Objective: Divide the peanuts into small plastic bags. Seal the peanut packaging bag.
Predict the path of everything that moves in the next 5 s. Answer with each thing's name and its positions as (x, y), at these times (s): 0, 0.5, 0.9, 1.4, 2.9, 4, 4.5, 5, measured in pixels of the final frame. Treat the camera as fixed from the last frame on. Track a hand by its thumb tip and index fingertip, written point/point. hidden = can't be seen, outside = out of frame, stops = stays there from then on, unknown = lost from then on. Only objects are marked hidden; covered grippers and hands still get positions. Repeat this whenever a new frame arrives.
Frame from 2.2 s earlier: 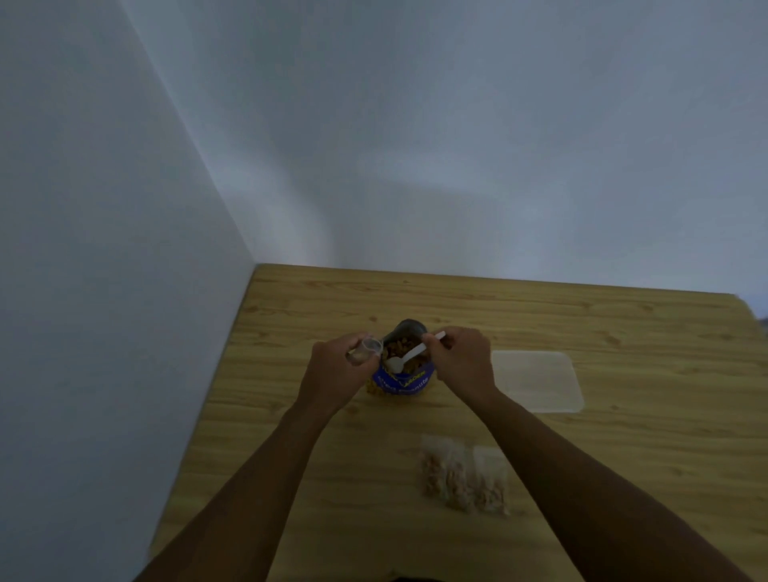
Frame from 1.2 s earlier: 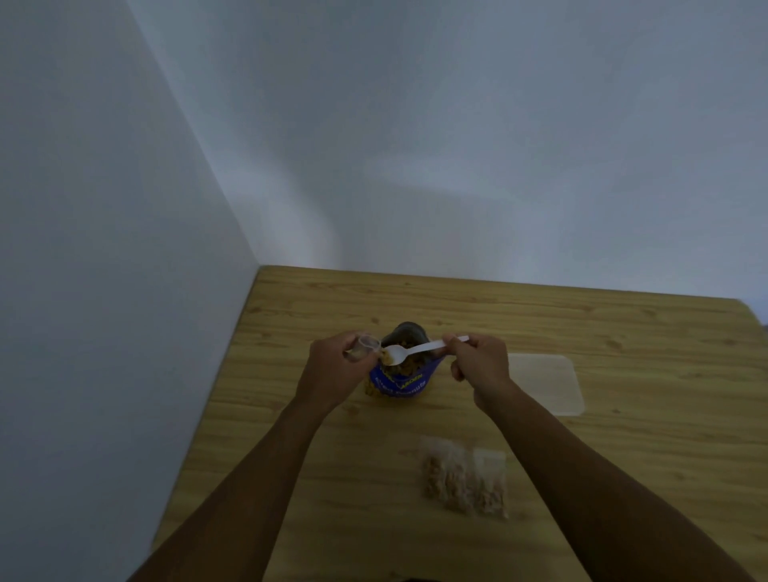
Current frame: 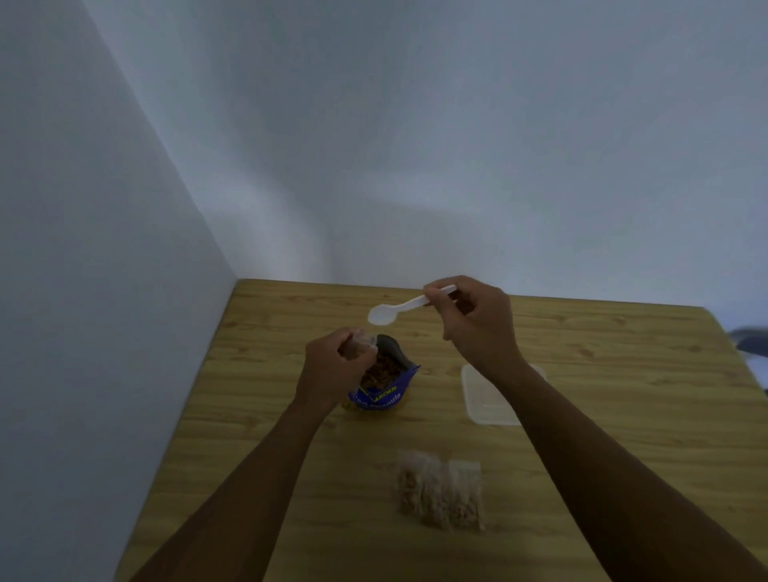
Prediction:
white plastic spoon: (412, 305) (391, 377) (391, 377) (391, 377) (431, 394) (427, 407) stops
small clear bag of peanuts: (361, 347) (352, 353) (382, 385) (433, 482) stops
left hand: (372, 348)/(366, 334) (371, 350)/(354, 333) (379, 372)/(381, 378) (421, 451)/(424, 454) (337, 353)/(345, 348) (336, 368)/(341, 362) (367, 381)/(370, 352) (366, 373)/(365, 372)
right hand: (432, 290)/(429, 290) (389, 344)/(399, 335) (401, 367)/(399, 371) (446, 454)/(444, 464) (451, 407)/(446, 405) (424, 380)/(421, 381) (404, 371)/(401, 363) (407, 372)/(405, 367)

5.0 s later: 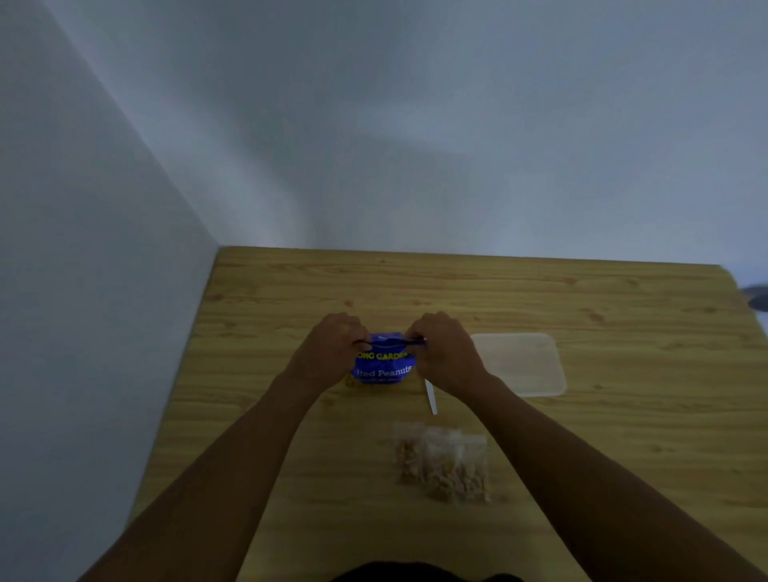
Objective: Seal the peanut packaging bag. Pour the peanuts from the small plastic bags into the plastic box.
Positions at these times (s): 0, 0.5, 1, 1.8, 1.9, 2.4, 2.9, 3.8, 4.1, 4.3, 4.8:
blue peanut pouch: (384, 361) (376, 361) (376, 362) (400, 360) (359, 348) (384, 359) stops
small clear bag of peanuts: (440, 466) (440, 466) (440, 466) (440, 466) (440, 466) hidden hidden (454, 465) (464, 463) (469, 457) (477, 431)
left hand: (366, 351)/(365, 349) (365, 341)/(366, 341) (371, 342)/(366, 346) (396, 340)/(397, 328) (437, 346)/(438, 342) (469, 371)/(467, 367) (459, 374)/(454, 359) (430, 438)/(429, 433) (438, 435)/(442, 436) (448, 424)/(453, 423) (455, 408)/(457, 412)
right hand: (410, 348)/(407, 343) (394, 352)/(390, 343) (398, 357)/(392, 355) (462, 353)/(466, 322) (502, 352)/(506, 326) (555, 376)/(556, 368) (557, 375)/(555, 365) (461, 441)/(462, 438) (465, 438)/(468, 437) (462, 427)/(462, 424) (464, 407)/(473, 410)

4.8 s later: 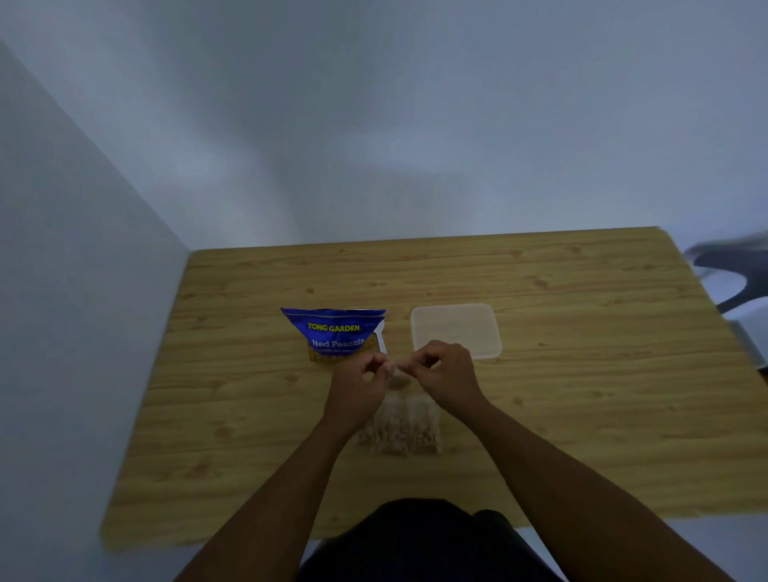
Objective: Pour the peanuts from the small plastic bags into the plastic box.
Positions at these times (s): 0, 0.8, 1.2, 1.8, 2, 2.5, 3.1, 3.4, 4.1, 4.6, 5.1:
small clear bag of peanuts: (397, 373) (476, 427) (472, 424) (473, 432) (473, 432) (473, 432) (473, 432) (473, 432) (473, 432) hidden hidden
small clear bag of peanuts: (423, 425) (423, 425) (423, 426) (412, 407) (409, 388) (404, 370) (415, 369) (419, 365) (434, 378) (457, 422) (455, 424)
left hand: (391, 364)/(393, 367) (406, 401)/(407, 397) (413, 399)/(411, 400) (399, 392)/(402, 398) (397, 379)/(402, 382) (396, 356)/(398, 366) (403, 355)/(404, 362) (407, 352)/(409, 357) (427, 363)/(429, 369) (373, 402)/(380, 398) (382, 405)/(385, 399)
right hand: (401, 364)/(410, 366) (475, 409)/(477, 416) (472, 403)/(481, 386) (418, 394)/(419, 391) (418, 377)/(421, 378) (409, 359)/(408, 360) (419, 360)/(429, 364) (432, 357)/(434, 357) (439, 369)/(441, 370) (461, 406)/(461, 389) (408, 411)/(407, 406)

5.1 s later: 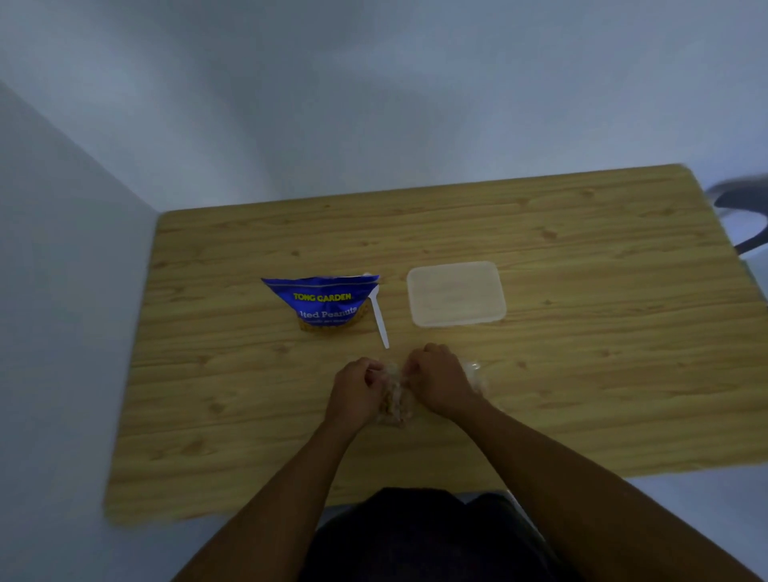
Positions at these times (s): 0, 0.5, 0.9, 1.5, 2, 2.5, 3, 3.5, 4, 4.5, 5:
small clear bag of peanuts: (394, 394) (409, 389) (406, 373) (401, 351) (411, 346) (419, 347) (436, 356) (442, 395) hidden hidden hidden
small clear bag of peanuts: hidden hidden (392, 402) (392, 402) (392, 402) (392, 402) (392, 402) (393, 389) (378, 385) (400, 364) (407, 347)
left hand: (380, 374)/(383, 368) (386, 377)/(391, 372) (394, 357)/(396, 351) (384, 325)/(385, 335) (395, 324)/(391, 335) (412, 330)/(414, 330) (429, 336)/(429, 344) (368, 374)/(374, 363) (367, 385)/(362, 366) (377, 346)/(381, 336) (393, 328)/(393, 328)
right hand: (407, 379)/(407, 373) (423, 369)/(423, 374) (412, 357)/(412, 357) (401, 332)/(402, 331) (416, 326)/(422, 331) (429, 332)/(433, 334) (444, 341)/(448, 346) (444, 376)/(443, 361) (388, 362)/(402, 362) (408, 350)/(421, 350) (422, 331)/(430, 329)

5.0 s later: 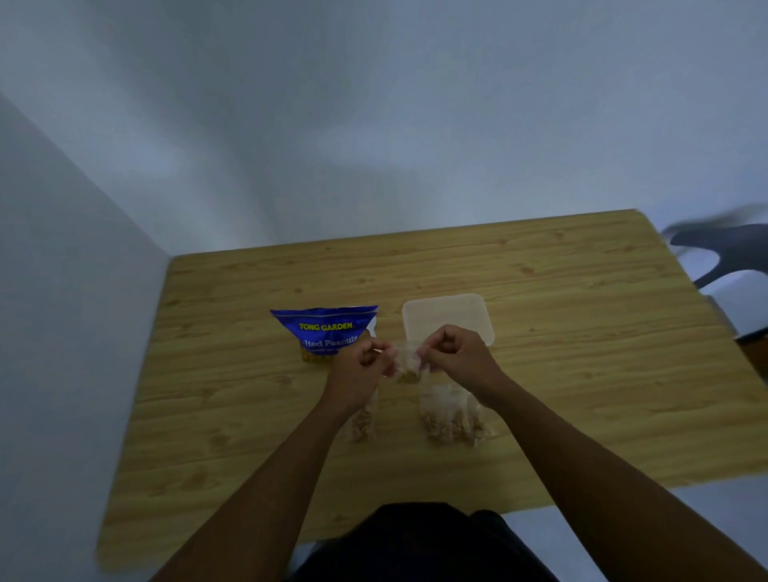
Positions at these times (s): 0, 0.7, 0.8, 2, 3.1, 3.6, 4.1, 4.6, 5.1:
small clear bag of peanuts: (361, 422) (361, 422) (361, 422) (364, 413) (389, 390) (406, 394) (411, 392) (418, 430) (416, 433)
left hand: (393, 352)/(392, 352) (400, 348)/(400, 352) (402, 348)/(403, 353) (363, 398)/(350, 389) (382, 387)/(381, 385) (403, 386)/(400, 389) (401, 383)/(403, 386) (399, 407)/(402, 408) (399, 343)/(403, 334)
right hand: (419, 354)/(426, 352) (411, 348)/(418, 353) (415, 348)/(426, 354) (413, 415)/(400, 396) (407, 385)/(400, 382) (412, 384)/(412, 386) (424, 382)/(431, 391) (437, 394)/(437, 388) (434, 365)/(426, 295)

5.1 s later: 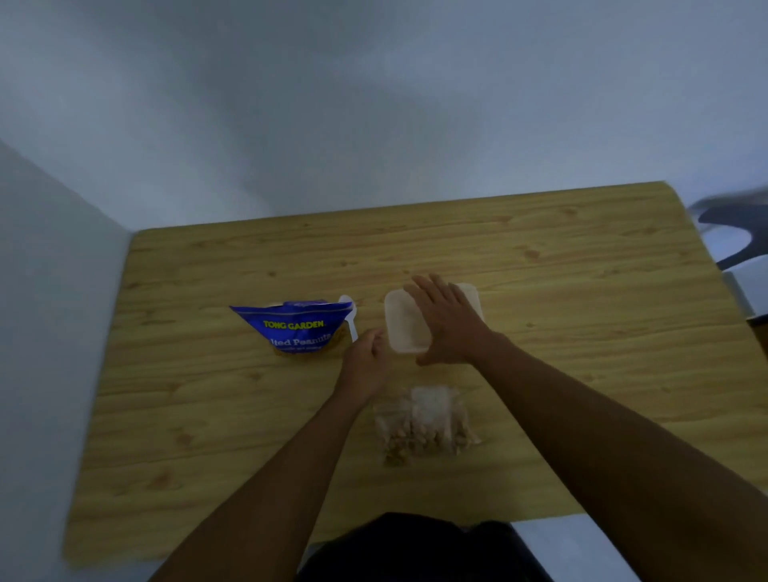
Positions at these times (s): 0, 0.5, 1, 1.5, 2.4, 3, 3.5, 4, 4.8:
translucent plastic box lid: (432, 318) (432, 316) (483, 315) (520, 369) (519, 383) stops
small clear bag of peanuts: hidden hidden hidden hidden hidden (430, 416) (450, 339) (427, 332) (420, 333)
small clear bag of peanuts: (394, 437) (394, 437) (394, 437) (394, 437) (392, 437) (395, 427) (394, 355) (397, 334) (401, 335)
left hand: (378, 341)/(384, 329) (382, 331)/(391, 328) (366, 345)/(373, 339) (362, 363)/(367, 355) (383, 418)/(379, 413) (383, 412)/(395, 409) (381, 326)/(396, 331) (386, 311)/(392, 316) (393, 335)/(400, 328)
right hand: (417, 366)/(411, 286) (419, 354)/(409, 280) (455, 310)/(485, 283) (478, 364)/(529, 344) (423, 410)/(435, 385) (449, 401)/(436, 399) (460, 330)/(444, 328) (440, 315)/(430, 326) (443, 329)/(427, 322)

